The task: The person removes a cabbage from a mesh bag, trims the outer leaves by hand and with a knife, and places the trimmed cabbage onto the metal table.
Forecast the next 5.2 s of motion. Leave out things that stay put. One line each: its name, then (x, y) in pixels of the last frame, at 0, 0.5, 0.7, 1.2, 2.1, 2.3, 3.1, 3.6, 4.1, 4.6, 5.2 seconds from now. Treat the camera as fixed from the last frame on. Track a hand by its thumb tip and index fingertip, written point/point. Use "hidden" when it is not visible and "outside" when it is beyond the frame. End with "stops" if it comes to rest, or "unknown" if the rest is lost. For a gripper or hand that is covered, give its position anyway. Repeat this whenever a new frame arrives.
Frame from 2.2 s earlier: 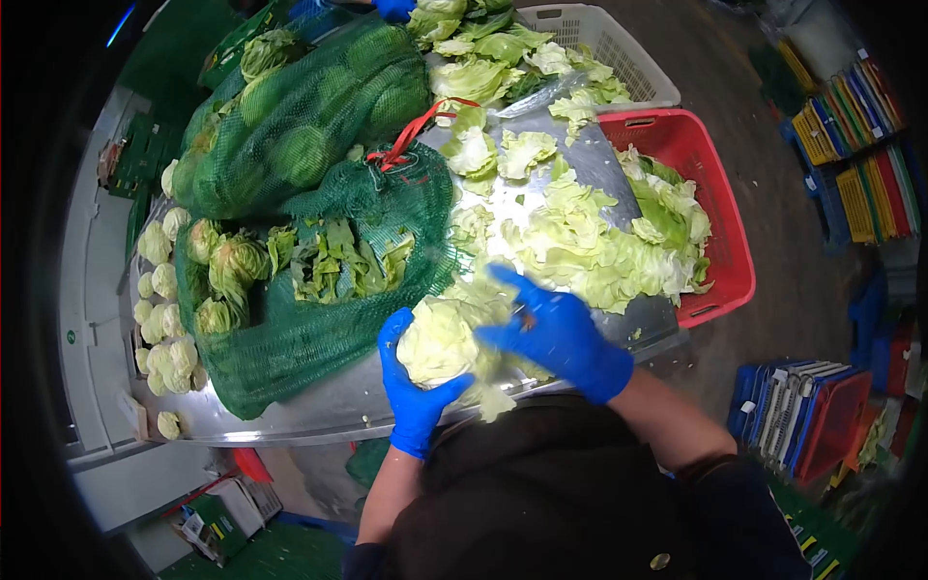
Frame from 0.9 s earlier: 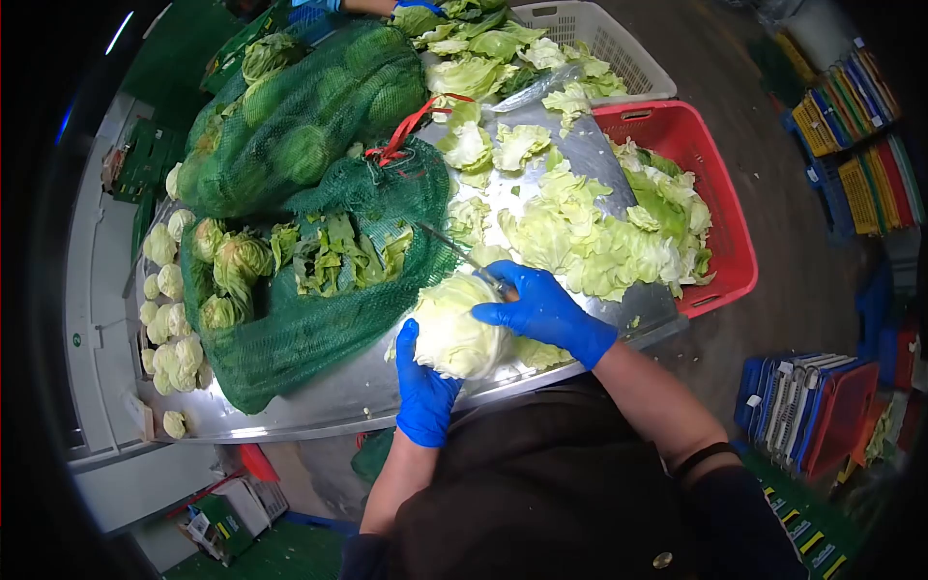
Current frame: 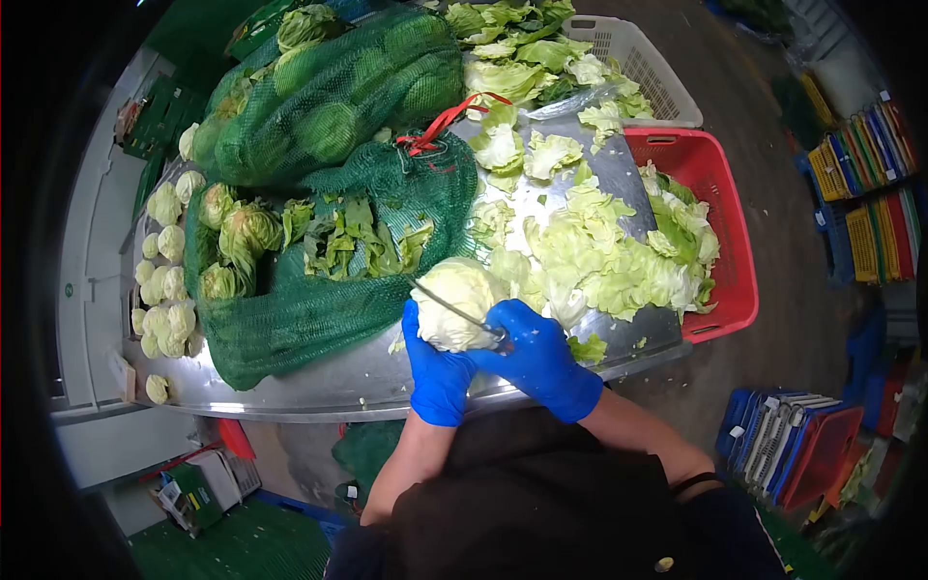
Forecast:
pale cabbage: (458, 304) (415, 282) (432, 301) (447, 338) (460, 350) (484, 352) (475, 312) (409, 325) (273, 377) (218, 383) (183, 336)
curved knife: (461, 313) (538, 270) (514, 251) (524, 249) (550, 271) (523, 273) (570, 263) (453, 315) (367, 323) (315, 328) (380, 323)
left hand: (410, 301)/(444, 279) (395, 294)/(405, 256) (358, 321)/(393, 275) (400, 375)/(415, 280) (463, 400)/(432, 303) (495, 417)/(462, 309) (453, 350)/(436, 301) (382, 388)/(348, 314) (233, 430)/(217, 379) (193, 408)/(198, 385) (170, 310)/(168, 297)
right hand: (472, 356)/(489, 325) (517, 327)/(536, 287) (502, 305)/(502, 288) (506, 323)/(511, 269) (552, 307)/(561, 271) (535, 318)/(526, 299) (551, 340)/(555, 336) (450, 379)/(453, 355) (361, 356)/(357, 336) (320, 353)/(335, 347) (314, 351)/(321, 336)

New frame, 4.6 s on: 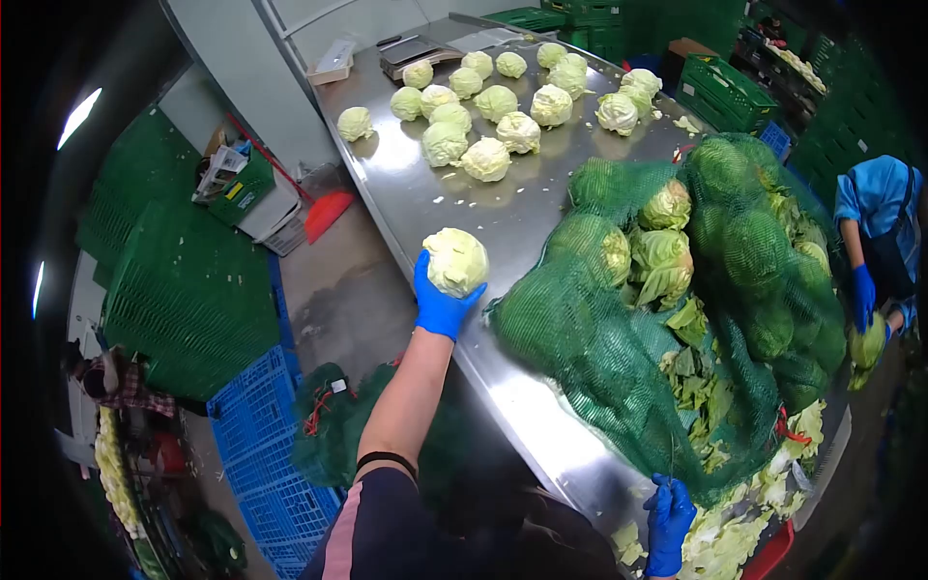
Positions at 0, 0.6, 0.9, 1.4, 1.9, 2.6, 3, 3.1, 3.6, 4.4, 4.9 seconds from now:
pale cabbage: (455, 261) (484, 180) stops
light green cabbage: (663, 261) (663, 261) (666, 260) (661, 271) (688, 485) (687, 518) (690, 517) (693, 519) (677, 515) (694, 523) (693, 525)
curved knife: (673, 461) (682, 498) (685, 513) (689, 534) (691, 547) (693, 565) hidden hidden hidden hidden (742, 528)
large green outer leaf: hidden hidden hidden hidden hidden hidden hidden hidden (690, 501) (678, 478) (678, 478)
pile of pale cabbage leaves: (721, 539) (721, 539) (721, 539) (721, 539) (743, 562) (737, 577) stops
left hand: (422, 251)/(450, 241) (611, 227)/(615, 210) (680, 284)/(678, 233) (680, 297)/(676, 243) (706, 530)/(748, 465) (691, 559)/(736, 515) (694, 556)/(737, 515) (693, 555)/(736, 516) (697, 516)/(714, 479) (698, 560)/(723, 508) (696, 559)/(732, 516)
right hand: (663, 486)/(658, 482) (652, 470)/(659, 462) (662, 492)/(671, 481) (669, 546)/(660, 542) (705, 562)/(699, 560) (689, 569)/(691, 567) (682, 553)/(683, 549) (681, 548)/(683, 541) (701, 577)/(711, 570) (707, 555)/(712, 553) (725, 542)/(728, 535)

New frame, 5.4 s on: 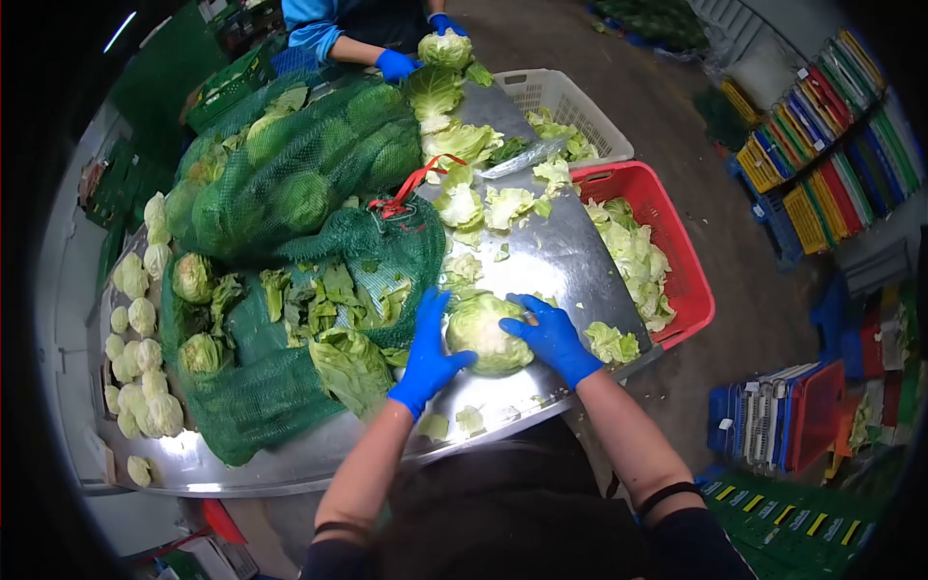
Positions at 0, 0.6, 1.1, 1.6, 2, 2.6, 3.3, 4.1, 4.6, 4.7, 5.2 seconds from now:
light green cabbage: (489, 333) (484, 323) (476, 352) (473, 337) (480, 340) (473, 341) (457, 367) (452, 364) (449, 345) (458, 345) (461, 339)
curved knife: (492, 293) (490, 309) (501, 301) (511, 293) (520, 287) (517, 281) (514, 276) (472, 309) (495, 295) (489, 302) (462, 336)
bunch of light green cabbage leaves: hidden hidden hidden hidden hidden (504, 367) (506, 324) (561, 280) stops
left hand: (478, 363)/(448, 299) (499, 343)/(454, 291) (479, 393)/(448, 328) (493, 361)/(441, 320) (487, 371)/(443, 302) (483, 377)/(430, 310) (465, 409)/(414, 349) (454, 409)/(411, 322) (466, 369)/(419, 329) (481, 374)/(425, 327) (490, 372)/(429, 326)
right hand: (509, 320)/(517, 294) (511, 331)/(516, 292) (529, 294)/(542, 292) (496, 336)/(507, 321) (519, 325)/(538, 289) (481, 329)/(487, 299) (521, 304)/(528, 281) (488, 326)/(481, 338) (492, 329)/(488, 313) (498, 330)/(504, 303) (488, 349)/(489, 313)

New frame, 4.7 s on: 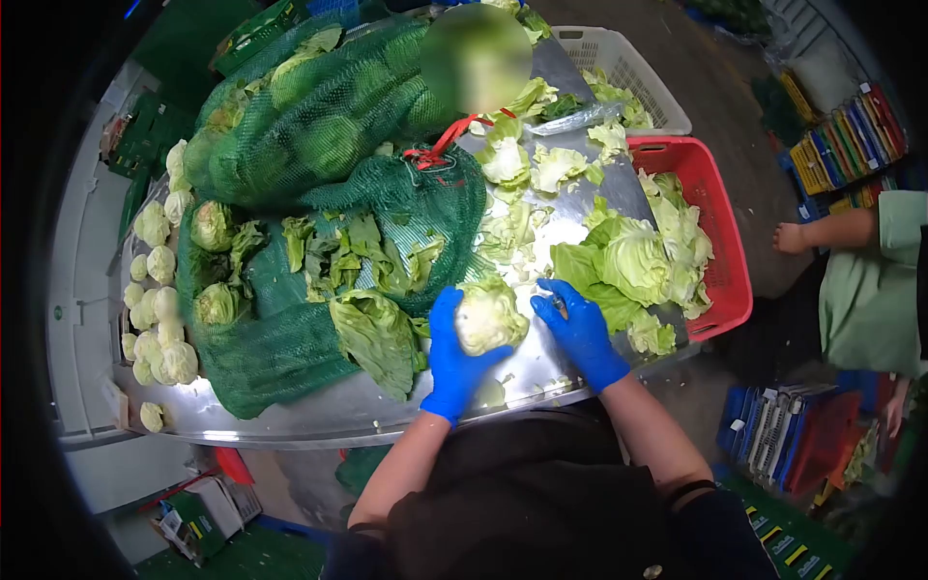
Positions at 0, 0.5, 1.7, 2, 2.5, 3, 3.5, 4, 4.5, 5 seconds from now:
light green cabbage: (487, 318) (491, 312) (452, 325) (431, 326) (468, 318) (479, 321) (481, 332) (475, 325) (472, 334) (477, 344)
curved knife: (527, 274) (492, 309) (519, 270) (561, 251) (529, 274) (483, 325) (481, 322) (479, 320) (480, 305) (498, 279)
left hand: (509, 352)/(452, 294) (518, 350)/(458, 293) (480, 367)/(412, 299) (409, 367)/(401, 311) (471, 360)/(433, 299) (506, 343)/(442, 297) (500, 360)/(441, 306) (499, 353)/(438, 303) (493, 364)/(434, 310) (492, 375)/(439, 318)
right hand: (533, 307)/(543, 277) (519, 326)/(525, 286) (517, 328)/(526, 310) (557, 295)/(574, 274) (517, 332)/(514, 284) (504, 346)/(511, 302) (500, 299)/(518, 261) (494, 340)/(505, 307) (482, 332)/(495, 282) (514, 300)/(521, 293)

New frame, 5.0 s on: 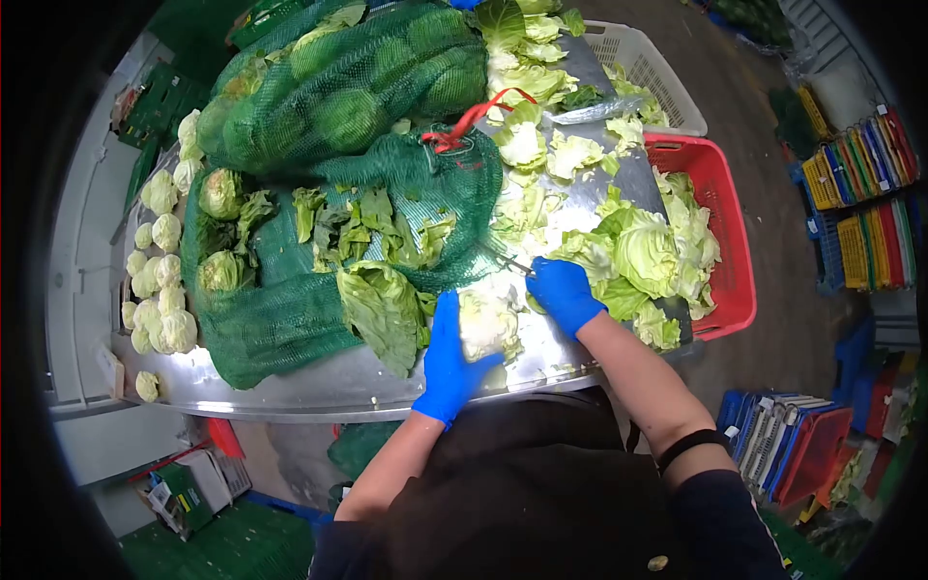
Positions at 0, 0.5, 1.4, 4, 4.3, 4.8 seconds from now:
light green cabbage: (486, 323) (484, 321) (456, 302) (478, 359) (466, 347) (459, 363)
curved knife: (510, 261) (508, 286) (519, 283) (616, 202) (481, 316) (575, 200)
left hand: (498, 356)/(450, 294) (495, 358)/(452, 295) (466, 324)/(425, 290) (443, 334)/(485, 318) (424, 324)/(464, 301) (419, 338)/(482, 315)
right hand: (525, 283)/(532, 277) (505, 298)/(510, 285) (520, 326)/(521, 305) (573, 243)/(565, 235) (496, 352)/(500, 308) (541, 275)/(551, 253)

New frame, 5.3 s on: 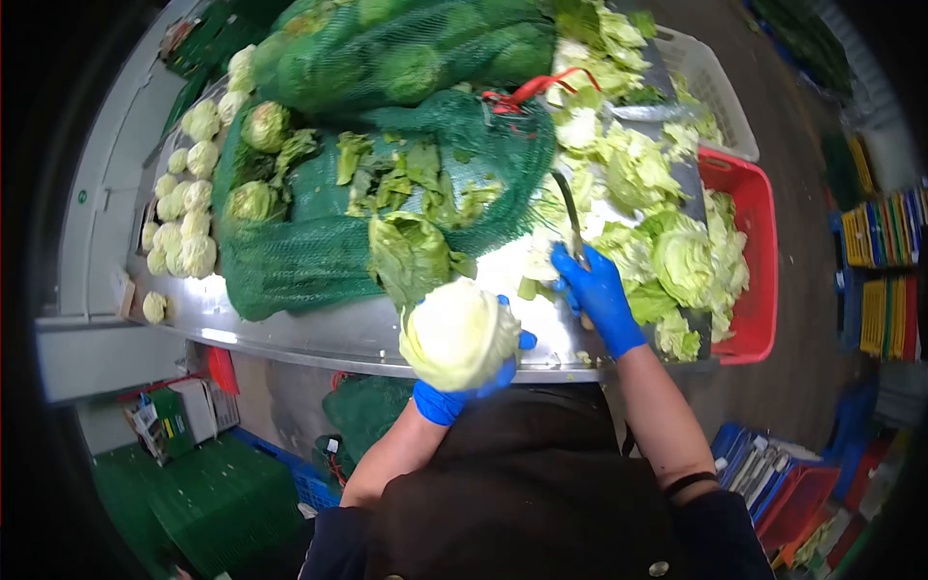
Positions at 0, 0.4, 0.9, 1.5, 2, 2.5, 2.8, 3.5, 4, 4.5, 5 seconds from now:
light green cabbage: (458, 336) (338, 309) (204, 296) (188, 209) (188, 209) (188, 209) (188, 209) (188, 209) hidden hidden hidden
leafy green cabbage: (252, 203) (252, 203) (252, 203) (252, 203) (254, 205) (313, 163) (323, 184) (402, 239) (555, 283) (564, 274) (563, 249)
curved knife: (571, 217) (574, 228) (577, 238) (551, 248) (531, 270) (443, 171) (401, 157) (506, 212) (612, 330) (596, 311) hidden
bunch of light green cabbage leaves: (660, 265) (717, 229) hidden hidden hidden hidden hidden (730, 243) stops
left hand: (502, 340)/(500, 303) (289, 315)/(311, 284) (165, 319)/(172, 288) (186, 183)/(197, 167) (235, 182)/(231, 196) (298, 151)/(298, 137) (286, 207)/(284, 182) (364, 273)/(324, 207) (559, 321)/(552, 229) (571, 304)/(562, 216) (591, 242)/(578, 204)
right hand: (555, 261)/(558, 257) (688, 231)/(685, 243) (568, 265)/(564, 277) (534, 275)/(531, 279) (515, 298)/(514, 303) (426, 210)/(433, 209) (385, 186)/(399, 180) (466, 241)/(467, 239) (604, 333)/(615, 321) (594, 320)/(602, 313) (599, 288)/(599, 285)

